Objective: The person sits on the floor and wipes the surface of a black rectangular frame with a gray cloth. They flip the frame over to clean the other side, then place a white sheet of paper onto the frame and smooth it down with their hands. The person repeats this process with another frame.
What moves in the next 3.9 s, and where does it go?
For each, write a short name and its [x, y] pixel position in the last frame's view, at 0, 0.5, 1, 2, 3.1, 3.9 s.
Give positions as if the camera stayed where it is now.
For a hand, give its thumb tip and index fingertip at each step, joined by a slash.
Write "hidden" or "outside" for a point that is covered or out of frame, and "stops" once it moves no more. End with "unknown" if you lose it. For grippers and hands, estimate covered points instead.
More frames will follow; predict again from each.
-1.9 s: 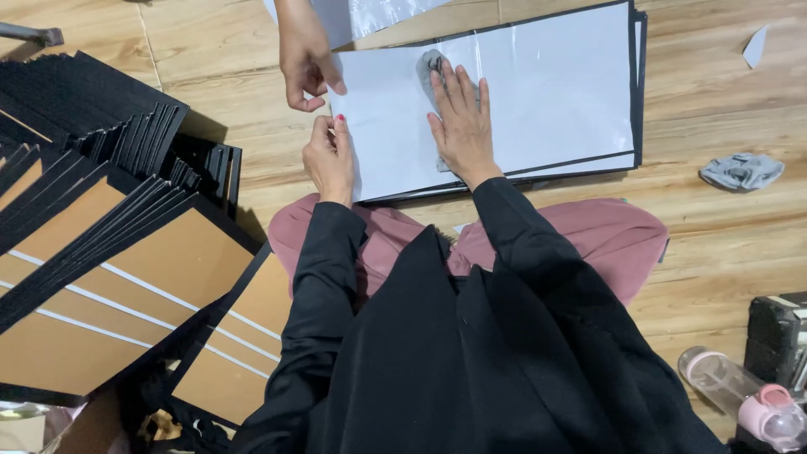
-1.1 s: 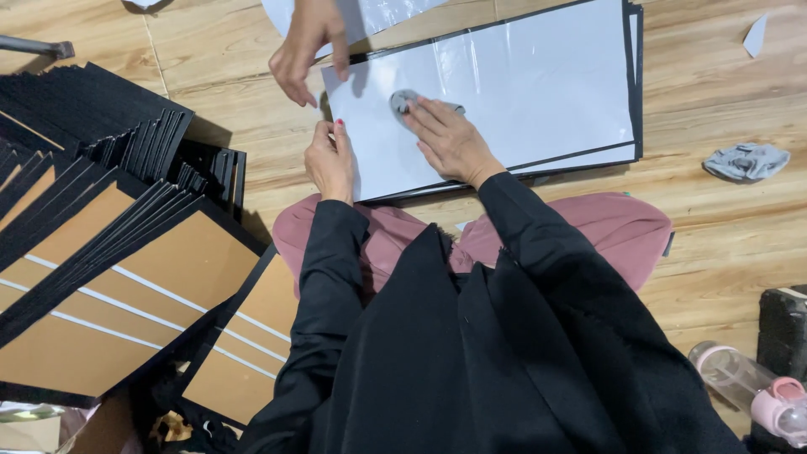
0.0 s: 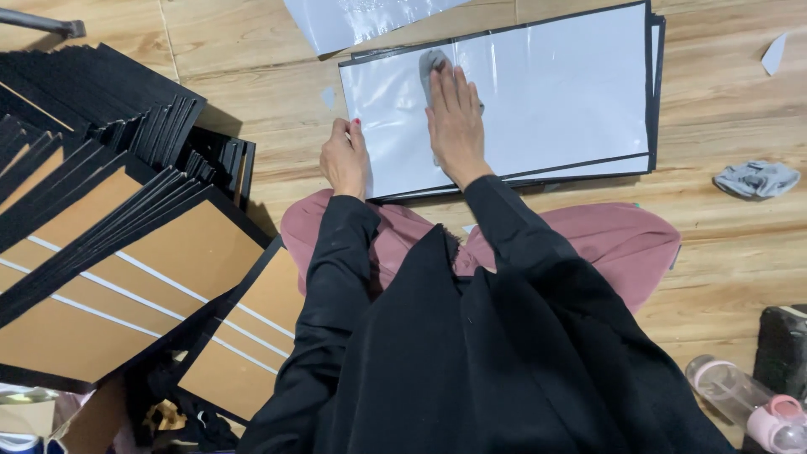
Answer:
gray wiping cloth: [436, 78] [419, 75] [386, 102] [384, 186] [411, 206] [470, 152]
left hand: [352, 123]/[353, 135] [344, 118]/[347, 133] [343, 121]/[344, 133] [341, 120]/[342, 132] [340, 117]/[337, 130] [363, 133]/[351, 145]
right hand: [427, 107]/[434, 72] [401, 118]/[414, 80] [382, 146]/[378, 108] [381, 217]/[365, 204] [411, 233]/[398, 225] [482, 125]/[479, 96]

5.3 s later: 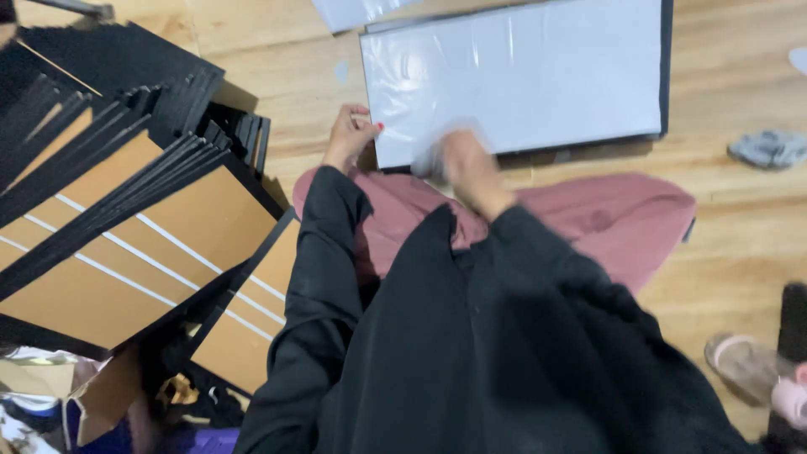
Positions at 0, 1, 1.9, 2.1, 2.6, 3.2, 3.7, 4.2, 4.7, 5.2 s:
gray wiping cloth: [439, 151] [413, 79] [379, 111] [378, 104] [378, 85] [438, 205] [467, 123] [437, 152] [426, 148] [414, 114]
black frame board with white sheet: [517, 82] [502, 79] [489, 70] [485, 77] [473, 76] [506, 84] stops
left hand: [377, 128]/[364, 114] [339, 57]/[358, 82] [290, 47]/[359, 62] [291, 40]/[352, 62] [283, 40]/[348, 63] [326, 74]/[285, 39] [422, 99]/[405, 63] [409, 96]/[400, 66] [407, 95]/[398, 66] [404, 91]/[394, 59]
right hand: [446, 151]/[444, 149] [412, 77]/[405, 74] [372, 112]/[376, 115] [357, 166]/[353, 160] [369, 62]/[370, 27] [428, 169]/[421, 182] [455, 109]/[463, 89] [436, 163]/[429, 158] [406, 156]/[405, 152] [419, 117]/[413, 116]

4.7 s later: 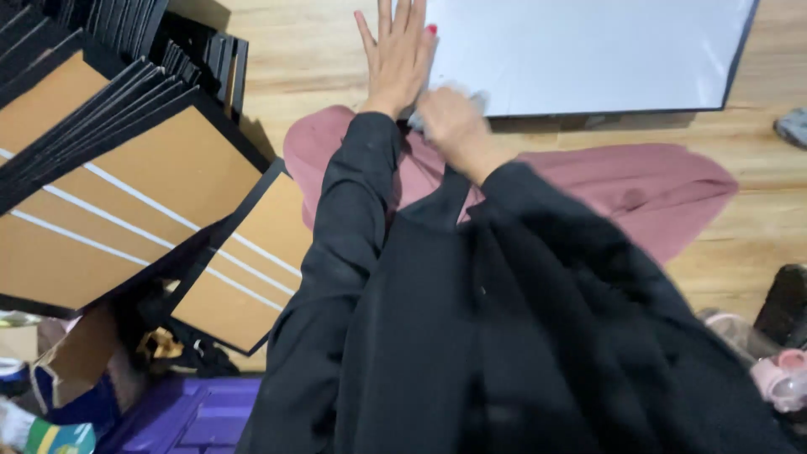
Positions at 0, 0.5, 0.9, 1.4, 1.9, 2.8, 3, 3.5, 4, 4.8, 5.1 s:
gray wiping cloth: [449, 106] [443, 62] [490, 81] [514, 13] [548, 8] [606, 0] [607, 3] [605, 31] outside outside outside
left hand: [431, 30]/outside [430, 25]/outside [452, 33]/outside [468, 42]/outside [465, 37]/outside [466, 38]/outside [468, 39]/outside [470, 35]/outside [463, 32]/outside stops
right hand: [423, 113]/[423, 108] [448, 67]/[441, 65] [495, 91]/[485, 71] [528, 24]/[525, 17] unknown

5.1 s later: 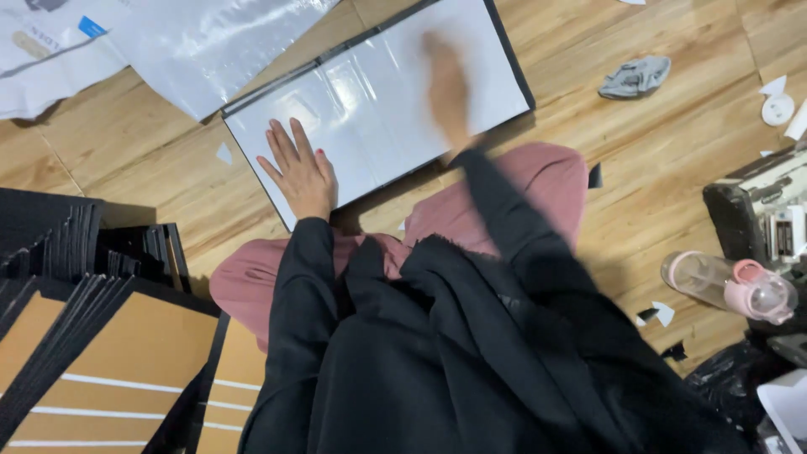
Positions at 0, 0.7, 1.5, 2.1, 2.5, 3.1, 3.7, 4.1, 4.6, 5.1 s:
gray wiping cloth: [439, 53] [491, 87] [511, 95] [513, 90] [556, 94] [551, 95] [531, 95] [533, 94] [538, 91] [544, 89]
black frame board with white sheet: [381, 111] [381, 111] [393, 97] [404, 86] [395, 98] [387, 97] [381, 100] [374, 100] [371, 102] [366, 106]
left hand: [316, 151]/[292, 120] [312, 150]/[286, 122] [457, 12]/outside outside [500, 61]/[514, 63] [502, 70]/[503, 72] [501, 79]/[520, 65] [489, 58]/[502, 63] [497, 45]/[494, 51] [493, 67]/[487, 51]
right hand: [434, 56]/[437, 41] [493, 93]/[501, 75] [487, 109]/[509, 80] [497, 98]/[511, 79] [548, 99]/[564, 77] [545, 91]/[549, 85] [520, 101]/[529, 92] [518, 102]/[533, 93] [527, 104]/[537, 85] [534, 98]/[547, 86]

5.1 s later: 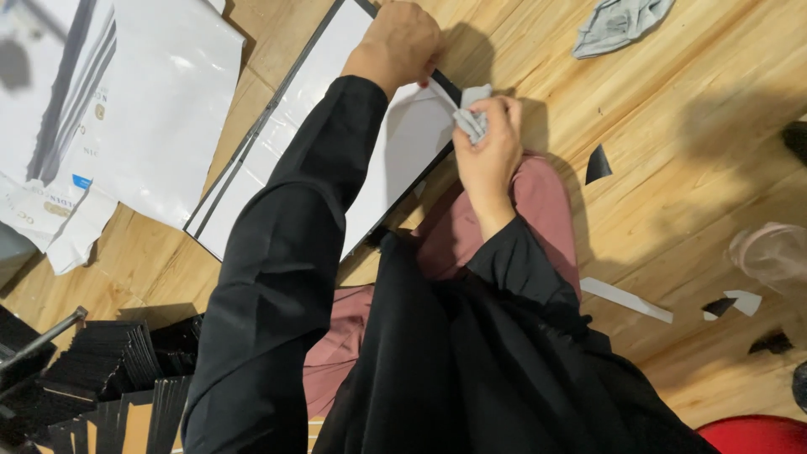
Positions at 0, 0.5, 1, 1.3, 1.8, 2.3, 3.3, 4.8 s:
gray wiping cloth: [473, 115] [385, 143] [440, 135] [461, 154] [471, 171] [433, 98] [389, 195] [392, 194]
black frame board with white sheet: [325, 151] [332, 154] [332, 154] [322, 187] [295, 244] [295, 244] [328, 183] hidden
left hand: [428, 78]/[412, 64] [364, 98]/[342, 65] [316, 209]/[275, 190] [314, 229]/[271, 211] [306, 235]/[256, 228] [303, 234]/[254, 225] [385, 82]/[400, 72] unknown
right hand: [466, 127]/[473, 114] [387, 167]/[384, 135] [433, 139]/[446, 119] [445, 150]/[455, 128] [435, 168]/[453, 156] [427, 121]/[432, 91] [392, 190]/[388, 176] [389, 183]/[391, 140]

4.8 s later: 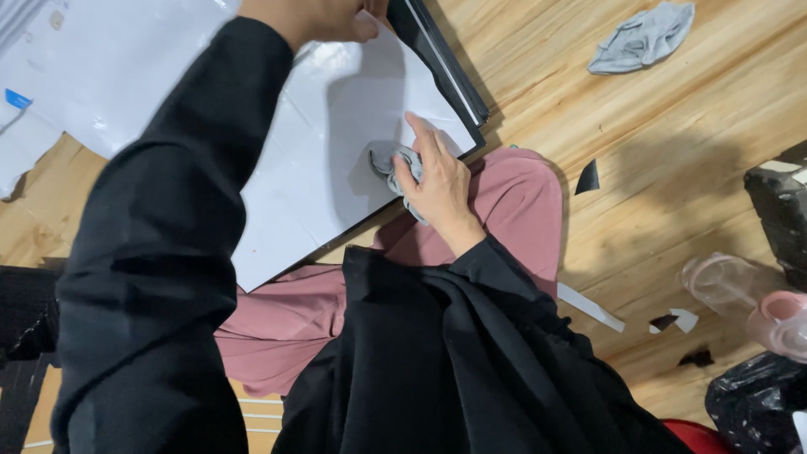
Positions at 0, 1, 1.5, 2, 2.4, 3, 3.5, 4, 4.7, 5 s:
gray wiping cloth: [397, 170] [400, 174] [408, 157] [431, 28] [380, 65] outside [361, 34] [343, 150] [287, 203] [430, 96]
right hand: [396, 159]/[407, 115] [416, 152]/[440, 111] [411, 147]/[424, 119] [432, 61]/[423, 55] [383, 73]/[370, 66] outside [377, 59]/[366, 46] [336, 148]/[343, 147] [292, 226]/[279, 206] [411, 79]/[416, 47]

